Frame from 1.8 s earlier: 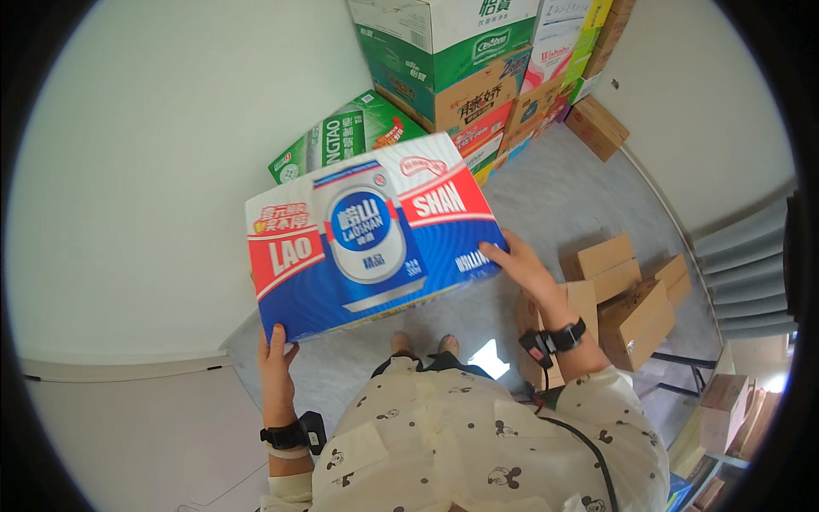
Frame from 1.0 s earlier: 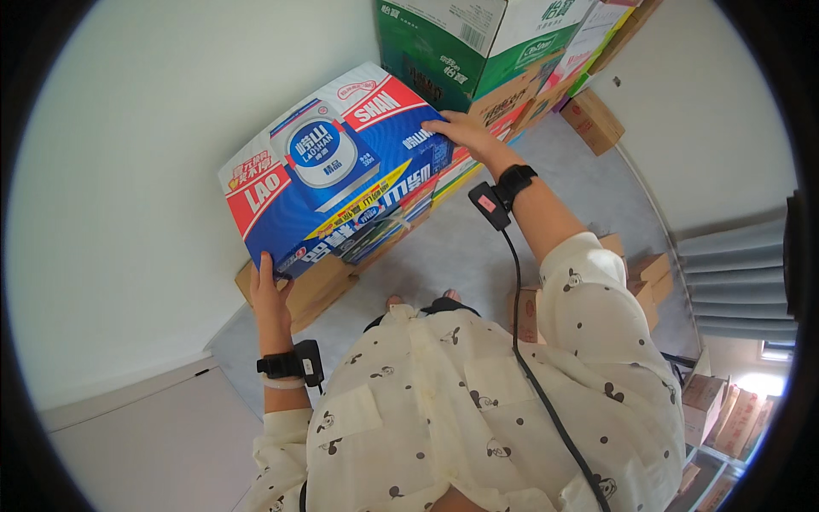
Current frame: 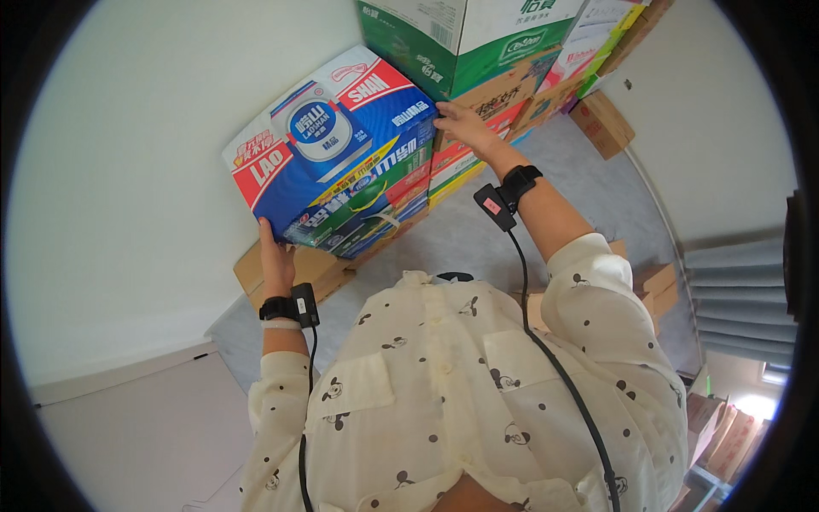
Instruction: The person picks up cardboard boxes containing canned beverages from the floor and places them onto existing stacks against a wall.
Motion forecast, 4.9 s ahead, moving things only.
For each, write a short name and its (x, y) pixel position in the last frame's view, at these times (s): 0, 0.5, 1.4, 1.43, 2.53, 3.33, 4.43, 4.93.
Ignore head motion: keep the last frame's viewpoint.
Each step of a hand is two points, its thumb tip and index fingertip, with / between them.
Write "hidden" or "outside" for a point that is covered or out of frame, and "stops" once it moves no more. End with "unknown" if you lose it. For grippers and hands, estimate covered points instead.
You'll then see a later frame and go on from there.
blue and white Laoshan beer carton: (330, 146) (335, 141) (329, 143) (330, 146) (329, 146) (349, 134) stops
left hand: (262, 220)/(273, 214) (262, 208)/(281, 196) (270, 206)/(282, 198) (270, 207)/(281, 199) (310, 231)/(296, 215) (324, 290)/(329, 290) (337, 304)/(339, 301) (362, 305)/(362, 303)
right hand: (435, 123)/(437, 108) (451, 117)/(454, 99) (436, 126)/(434, 98) (436, 127)/(434, 100) (437, 149)/(433, 119) (521, 368)/(516, 368) (482, 423)/(478, 416) (424, 454)/(422, 450)

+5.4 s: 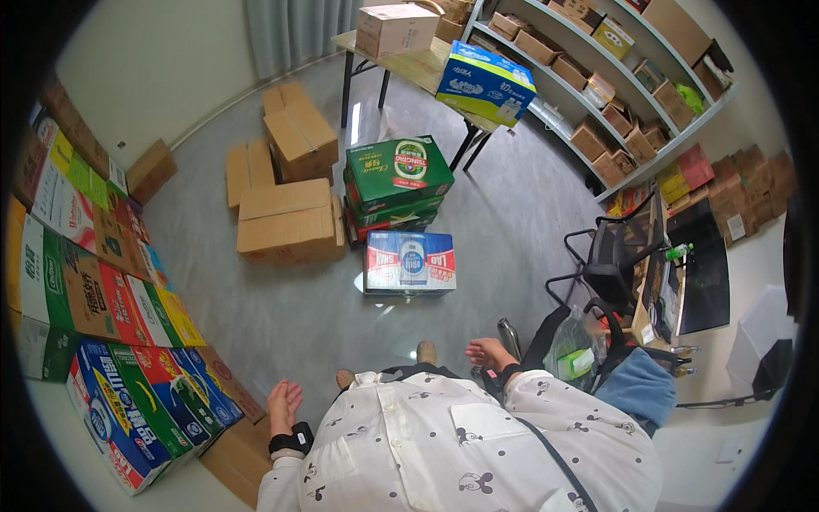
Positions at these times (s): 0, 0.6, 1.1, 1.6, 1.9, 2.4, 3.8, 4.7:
blue and white Laoshan beer carton with yellow handle: (411, 261) (411, 261) (411, 261) (411, 261) (411, 261) (411, 261) (416, 276) (211, 408)
left hand: (283, 384)/(286, 381) (334, 355)/(335, 353) (340, 351)/(340, 349) (345, 351)/(346, 349) (346, 346)/(347, 344) (350, 332)/(351, 335) (371, 305)/(366, 306) (259, 498)/(245, 489)
right hand: (472, 340)/(471, 344) (508, 337)/(504, 340) (501, 323)/(498, 326) (508, 299)/(504, 301) (509, 302)/(506, 307) (488, 326)/(486, 330) (491, 263)/(492, 268) (295, 308)/(287, 292)

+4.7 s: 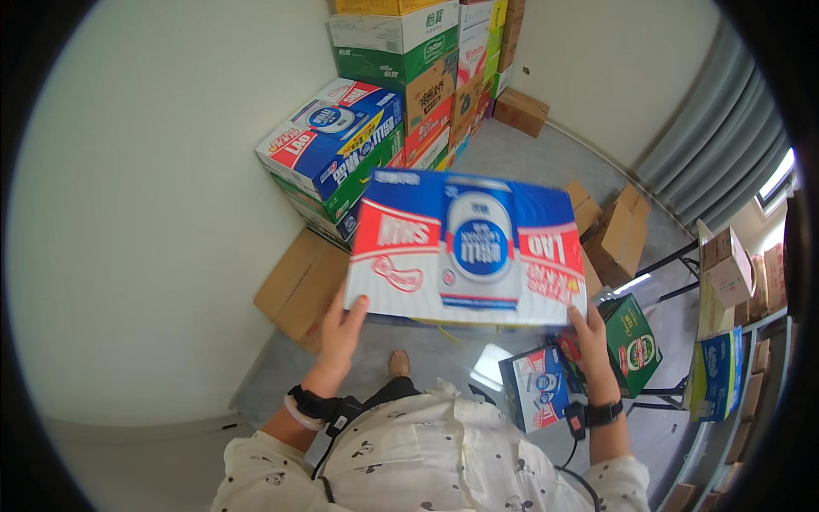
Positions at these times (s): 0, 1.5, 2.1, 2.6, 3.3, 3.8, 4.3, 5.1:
blue and white Laoshan beer carton with yellow handle: (466, 248) (314, 119) (309, 127) stops
left hand: (361, 300)/(356, 283) (249, 172)/(258, 175) (251, 169)/(262, 171) (252, 167)/(265, 167) (280, 195)/(279, 189) (302, 209)/(285, 192) (302, 207)/(282, 190) (299, 207)/(273, 191)
right hand: (572, 308)/(571, 297) (392, 98)/(405, 83) (398, 105)/(388, 84) (400, 105)/(392, 84) (404, 104)/(401, 80) (419, 101)/(418, 77) (409, 110)/(404, 87) (418, 120)/(415, 95)

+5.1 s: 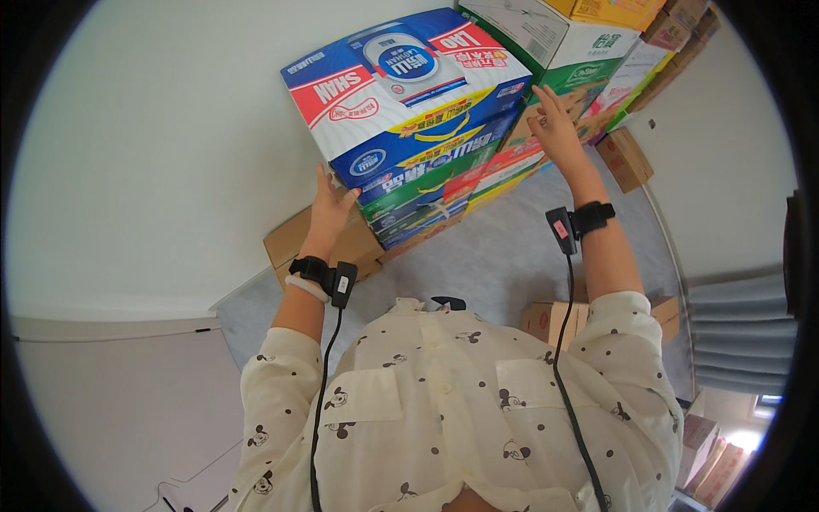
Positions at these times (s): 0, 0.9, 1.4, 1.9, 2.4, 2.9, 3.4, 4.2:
left hand: (357, 190)/(321, 163) (347, 182)/(328, 154) (333, 205)/(308, 186) (319, 307)/(325, 308) (316, 321)/(322, 320) (323, 311)/(327, 311) (329, 291)/(332, 293) (321, 326)/(326, 325)
right hand: (533, 120)/(537, 90) (572, 261)/(580, 252) (565, 281)/(569, 275) (541, 311)/(538, 309) (540, 309)/(533, 306) (539, 338)/(536, 335) (524, 379)/(519, 375) (479, 444)/(476, 438)

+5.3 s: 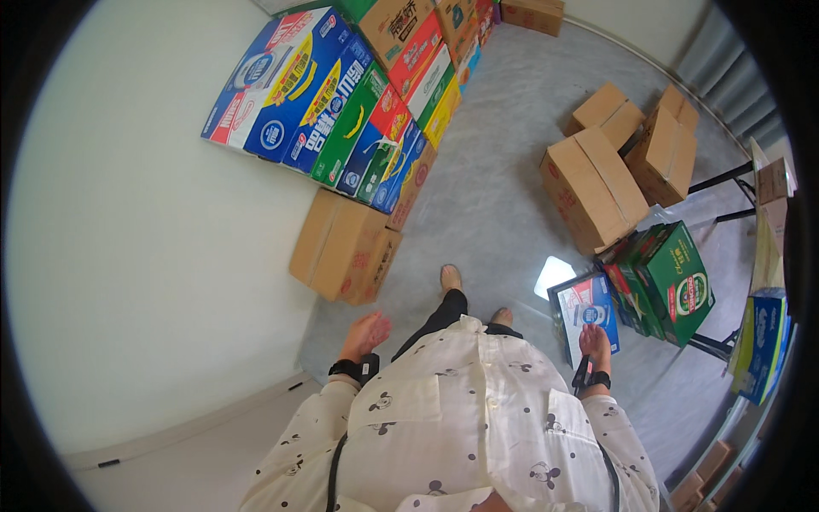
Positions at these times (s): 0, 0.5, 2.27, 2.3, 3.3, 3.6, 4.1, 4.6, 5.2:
blue and white Laoshan beer carton with yellow handle: (271, 84) (271, 84) (280, 86) (280, 85) (293, 69) (273, 85) (235, 183) (242, 226) (286, 261)
left hand: (374, 313)/(380, 312) (299, 146)/(296, 133) (236, 159)/(254, 163) (236, 159)/(255, 162) (230, 150)/(247, 154) (232, 204)/(253, 196) (293, 261)/(302, 239) (313, 251)/(320, 234) (398, 259)/(381, 256)
right hand: (596, 325)/(591, 323) (560, 224)/(554, 223) (342, 28)/(351, 15) (341, 28)/(351, 15) (332, 13)/(329, 13) (297, 16)/(292, 10) (155, 143)/(148, 141) (155, 239)/(143, 238) (263, 316)/(260, 315)

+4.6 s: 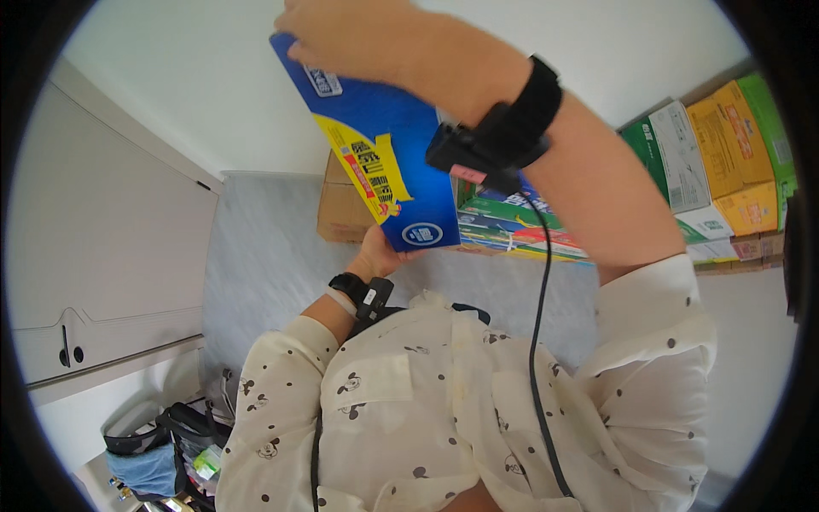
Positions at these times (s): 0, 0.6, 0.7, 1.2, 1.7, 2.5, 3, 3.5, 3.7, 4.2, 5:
blue and white Laoshan beer carton: (505, 205) (505, 205) (505, 205) (505, 205) (505, 205) (505, 205) (560, 156) (585, 147) (580, 132) (566, 110) (553, 126)
blue and white Laoshan beer carton with yellow handle: (377, 147) (376, 171) (366, 171) (349, 190) (343, 202) (412, 175) stops
left hand: (390, 210)/(413, 211) (410, 289)/(411, 267) (406, 290)/(405, 266) (368, 289)/(374, 272) (349, 256)/(361, 257) (491, 141)/(476, 127) (494, 161)/(485, 129) (494, 171)/(482, 150) (484, 169)/(479, 156) (489, 160)/(492, 160) (506, 169)/(517, 181)
right hand: (305, 50)/(304, 29) (309, 168)/(309, 163) (305, 173)/(305, 167) (290, 204)/(283, 194) (432, 262)/(435, 245) (603, 224)/(605, 220) (608, 210)/(610, 205) (674, 137)/(683, 114) (676, 120)/(673, 94) (681, 120)/(668, 102) (624, 55)/(613, 31)

